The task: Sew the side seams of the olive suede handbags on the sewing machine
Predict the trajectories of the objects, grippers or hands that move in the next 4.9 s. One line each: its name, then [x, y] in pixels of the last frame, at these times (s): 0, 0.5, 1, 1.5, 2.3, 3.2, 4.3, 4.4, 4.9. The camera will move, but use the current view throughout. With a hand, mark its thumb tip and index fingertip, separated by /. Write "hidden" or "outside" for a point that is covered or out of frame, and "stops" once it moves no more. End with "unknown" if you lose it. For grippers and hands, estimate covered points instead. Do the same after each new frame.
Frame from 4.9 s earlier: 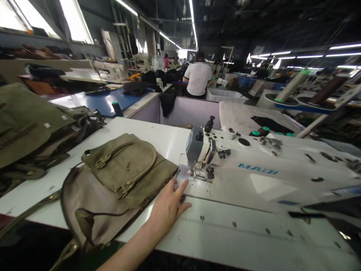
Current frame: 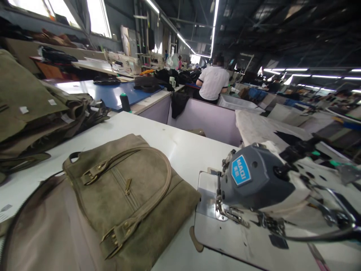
olive suede handbag: [104, 207] [104, 207] [104, 207] [112, 222] [79, 225] [114, 253] [128, 258] [127, 263] outside

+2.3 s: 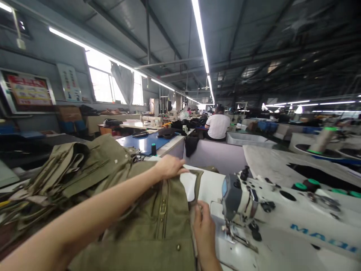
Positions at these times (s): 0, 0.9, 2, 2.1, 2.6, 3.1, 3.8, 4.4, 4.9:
olive suede handbag: [144, 222] [156, 253] [167, 250] [167, 251] [168, 253] stops
pink thread snips: outside outside outside outside outside outside [234, 254] [231, 260] [224, 259]
left hand: [188, 170]/[181, 165] [209, 230]/[201, 230] [220, 238]/[216, 233] [220, 238]/[216, 232] [232, 249]/[225, 252] [219, 219]/[216, 230] [218, 220]/[216, 230] [214, 207]/[213, 216] [222, 211]/[220, 221]
right hand: [199, 205]/[195, 202] [212, 270]/[212, 254] [228, 248]/[229, 261] [228, 249]/[231, 261] [233, 245]/[229, 244] outside [227, 247]/[229, 250] [224, 255]/[227, 262] [211, 247]/[216, 257]

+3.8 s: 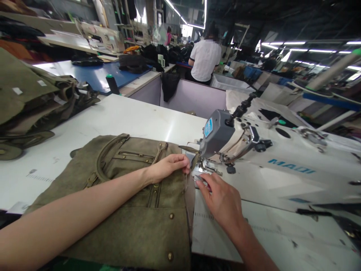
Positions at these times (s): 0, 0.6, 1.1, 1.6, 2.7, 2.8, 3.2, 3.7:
olive suede handbag: [127, 199] [127, 199] [127, 199] [127, 199] [131, 199] [131, 199] [131, 200] [146, 179]
pink thread snips: [202, 181] [199, 188] [193, 191] [282, 202] [257, 178] stops
left hand: [193, 162]/[189, 169] [191, 151]/[187, 159] [201, 155]/[196, 165] [175, 150]/[180, 127] [189, 182]/[186, 172] [191, 182]/[185, 172] [187, 178]/[185, 173] [192, 159]/[191, 157]
right hand: [198, 180]/[199, 180] [194, 187]/[195, 190] [182, 185]/[186, 190] [285, 207]/[280, 199] [194, 231]/[180, 231] [194, 232]/[181, 230] [188, 252]/[177, 229] [198, 201]/[189, 207]

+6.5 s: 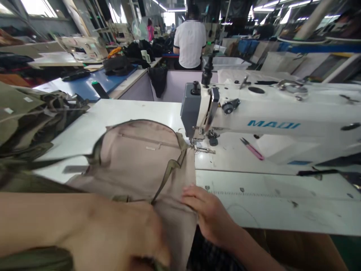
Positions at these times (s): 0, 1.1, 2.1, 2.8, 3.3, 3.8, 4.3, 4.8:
olive suede handbag: [127, 192] [126, 193] [128, 194] [141, 166] [143, 149] [132, 172] [132, 191] [139, 186]
right hand: [195, 207]/[176, 200] [188, 215]/[173, 208] [188, 219]/[179, 218] [194, 193]/[185, 192] [194, 171]/[185, 171] [190, 180]/[181, 176] [183, 197]/[172, 198] [195, 195]/[181, 195]

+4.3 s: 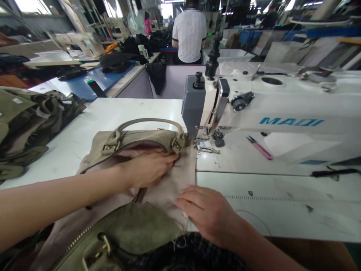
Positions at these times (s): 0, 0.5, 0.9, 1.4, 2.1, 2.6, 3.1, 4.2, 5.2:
olive suede handbag: [130, 199] [138, 193] [138, 179] [137, 171] [135, 182] [138, 183] [140, 172] [138, 172] [140, 168]
left hand: [165, 174]/[172, 169] [165, 166]/[192, 166] [167, 148]/[192, 152] [184, 251]/[184, 218] [173, 177]/[179, 176] [180, 179]/[197, 175] [191, 234]/[193, 189] [170, 213]/[192, 199] [171, 196]/[190, 182]
right hand: [187, 207]/[174, 207] [199, 202]/[184, 202] [195, 178]/[184, 177] [195, 203]/[180, 203] [189, 219]/[186, 227] [200, 216]/[198, 223] [197, 196]/[190, 200] [203, 181]/[193, 172] [195, 179]/[188, 181]

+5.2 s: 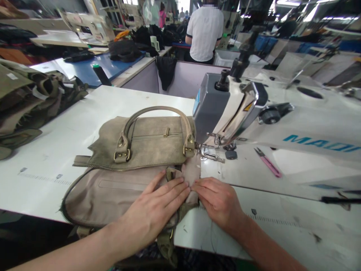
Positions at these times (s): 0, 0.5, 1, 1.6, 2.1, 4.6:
olive suede handbag: [138, 169] [147, 150] [148, 146] [150, 141] [156, 130] hidden
left hand: [169, 204]/[191, 192] [177, 181]/[191, 177] [178, 179]/[195, 175] [184, 172]/[196, 169] [187, 151]/[197, 151] unknown
right hand: [198, 189]/[189, 190] [198, 175]/[189, 174] [201, 184]/[193, 174] [207, 177]/[194, 168] [207, 177]/[198, 164] unknown

